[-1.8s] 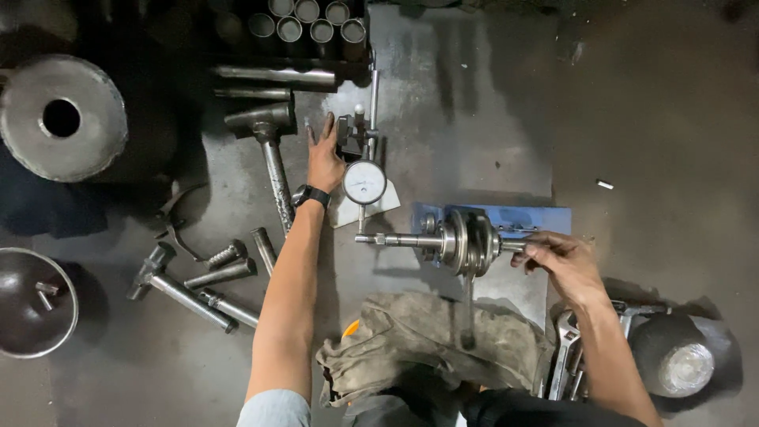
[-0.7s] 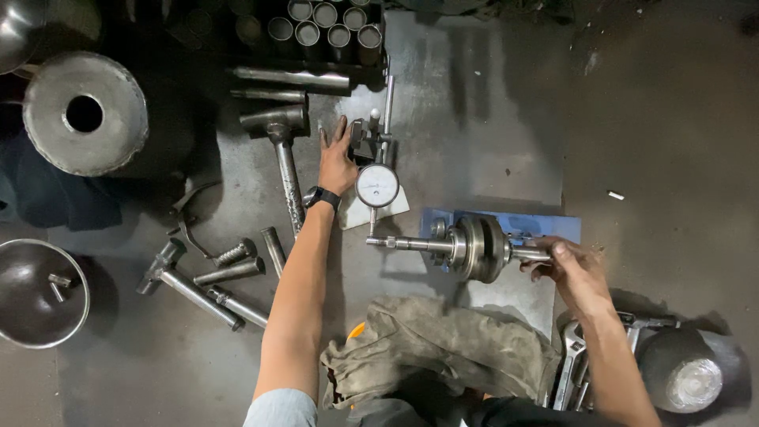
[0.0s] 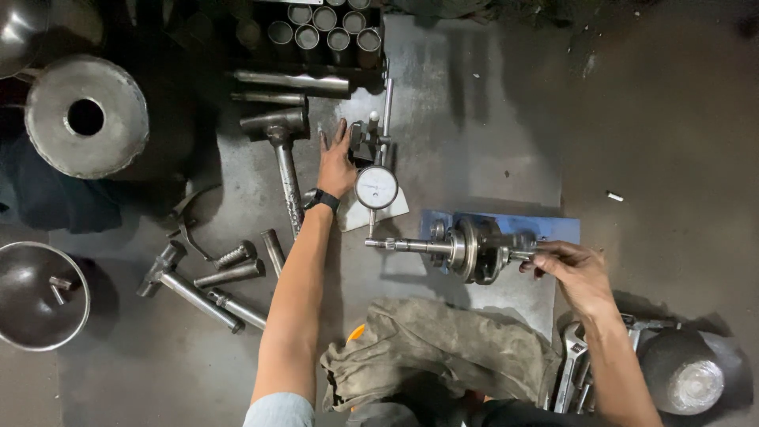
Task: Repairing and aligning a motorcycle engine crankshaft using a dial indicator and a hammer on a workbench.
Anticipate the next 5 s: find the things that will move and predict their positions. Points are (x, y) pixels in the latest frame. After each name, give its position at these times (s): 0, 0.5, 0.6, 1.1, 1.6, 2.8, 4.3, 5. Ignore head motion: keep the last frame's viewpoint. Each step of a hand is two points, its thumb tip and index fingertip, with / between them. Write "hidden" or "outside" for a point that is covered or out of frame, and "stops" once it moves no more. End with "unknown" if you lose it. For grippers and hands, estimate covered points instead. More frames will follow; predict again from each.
steel motorcycle crankshaft with connecting rod: (477, 249) (478, 251) (478, 254) (476, 258) (493, 315) outside (477, 256) (474, 253)
left hand: (357, 158)/(354, 122) (386, 256)/(380, 239) (402, 258)/(397, 248) (424, 257)/(424, 252) (492, 259)/(512, 277) (731, 402)/(737, 368) (425, 259)/(428, 259) (420, 257)/(421, 256)
right hand: (536, 258)/(531, 251) (545, 260)/(537, 238) (560, 253)/(536, 236) (535, 263)/(531, 250) (527, 261)/(465, 253) outside (528, 270)/(525, 249) (522, 269)/(519, 247)

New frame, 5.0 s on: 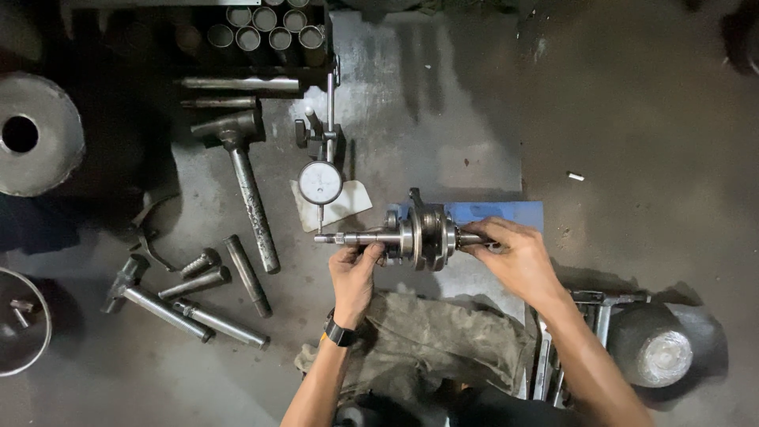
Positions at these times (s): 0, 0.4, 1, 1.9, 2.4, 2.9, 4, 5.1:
steel motorcycle crankshaft with connecting rod: (427, 237) (420, 236) (426, 241) (426, 242) (426, 241) (426, 241) (417, 239) (449, 248)
left hand: (378, 246)/(380, 246) (389, 251)/(367, 216) (402, 259)/(381, 216) (403, 260)/(384, 220) (403, 259)/(384, 220) (403, 261)/(380, 219) (397, 256)/(384, 229) (378, 183)/(437, 198)
right hand: (471, 247)/(467, 226) (496, 226)/(482, 239) (484, 240)/(483, 241) (494, 226)/(479, 235) (476, 258)/(480, 233) (482, 240)/(479, 244) (448, 230)/(459, 184) (569, 272)/(514, 267)

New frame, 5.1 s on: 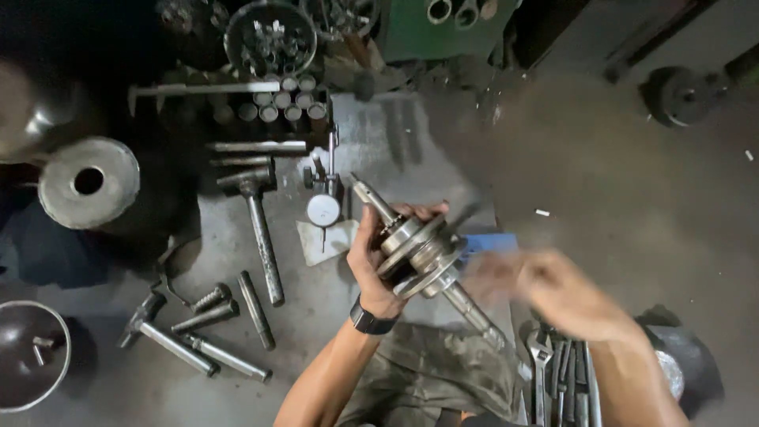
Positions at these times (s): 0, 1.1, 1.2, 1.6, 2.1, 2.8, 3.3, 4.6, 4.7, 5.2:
steel motorcycle crankshaft with connecting rod: (420, 254) (400, 262) (399, 262) (403, 269) (404, 272) (403, 269) stops
left hand: (366, 207)/(409, 216) (364, 272)/(366, 270) (364, 272)/(366, 270) (367, 277)/(363, 266) (383, 289)/(368, 260) (375, 285)/(365, 259) (363, 270)/(367, 255) (378, 285)/(364, 257) stops
right hand: (511, 269)/(476, 275) (438, 268)/(433, 252) (439, 271)/(434, 254) (482, 259)/(480, 277) (476, 276)/(474, 269) (475, 274)/(474, 264) (474, 263)/(472, 272) (484, 257)/(477, 269) stops

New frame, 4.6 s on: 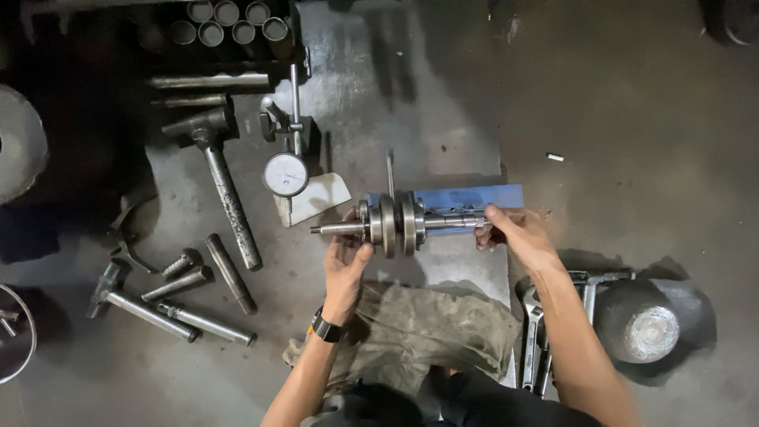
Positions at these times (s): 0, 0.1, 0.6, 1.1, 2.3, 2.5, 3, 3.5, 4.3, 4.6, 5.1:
left hand: (370, 248)/(353, 215) (371, 247)/(353, 214) (369, 247)/(353, 214) (362, 242)/(351, 210) (349, 235)/(355, 223) (348, 236)/(355, 224) (346, 237)/(352, 223) (347, 235)/(353, 220) (345, 237)/(352, 219) (348, 238)/(352, 222) (343, 252)/(335, 221)
right hand: (490, 211)/(481, 224) (484, 218)/(479, 223) (487, 212)/(478, 223) (468, 234)/(473, 205) (406, 241)/(402, 198) (403, 238)/(400, 199) (409, 236)/(403, 200) (402, 230)/(398, 199) (444, 236)/(450, 229) (434, 220)/(438, 207) (515, 196)/(489, 210)

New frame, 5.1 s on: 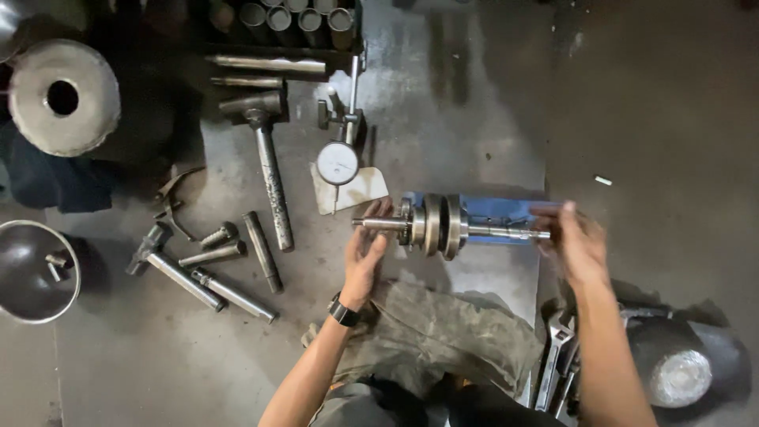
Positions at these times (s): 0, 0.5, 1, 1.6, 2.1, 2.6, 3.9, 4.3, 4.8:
steel motorcycle crankshaft with connecting rod: (439, 227) (443, 229) (447, 230) (450, 237) (452, 241) stops
dial indicator on magnetic stand: (340, 146) (342, 150) (343, 152) (395, 154) (398, 163) stops
left hand: (386, 236)/(380, 204) (341, 195)/(324, 180) (342, 141)/(328, 97) (391, 144)/(380, 104) (393, 153)/(377, 107) stops
right hand: (568, 201)/(536, 213) (532, 226)/(526, 238) (538, 231)/(534, 246) (537, 235)/(534, 248) (542, 236)/(534, 250) (541, 239)/(536, 251) (550, 237)/(535, 222) (540, 241)/(533, 248) (538, 255)/(534, 231)

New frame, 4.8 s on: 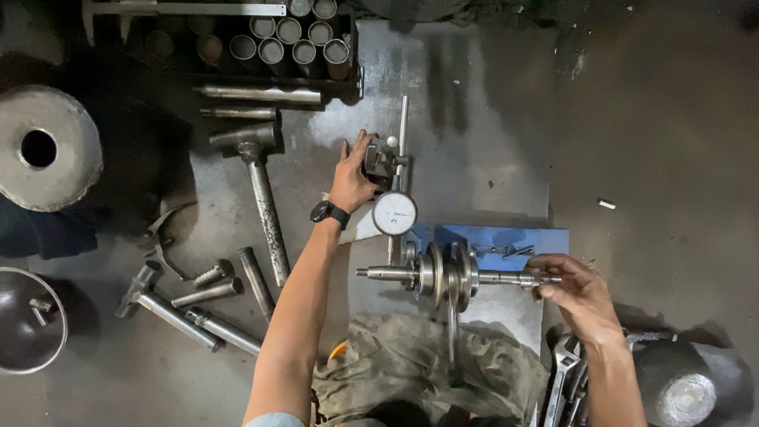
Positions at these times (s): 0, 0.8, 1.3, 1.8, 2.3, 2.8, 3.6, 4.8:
steel motorcycle crankshaft with connecting rod: (449, 276) (449, 276) (443, 270) (506, 366) (316, 417) outside outside (107, 327)
small steel hammer: (164, 311) (164, 311) (164, 311) (164, 311) (164, 311) (164, 311) (100, 334) (226, 361)
left hand: (387, 180)/(372, 134) (386, 181)/(373, 133) (387, 289)/(382, 281) (428, 370)/(423, 358) (292, 377)/(267, 330) (82, 360)/(37, 316) outside/(26, 300) (11, 350)/(83, 293)
right hand: (540, 291)/(535, 264) (535, 284)/(532, 275) (480, 262)/(480, 214) (518, 421)/(524, 283) outside/(351, 320) outside (37, 360)/(36, 313) outside/(151, 418)

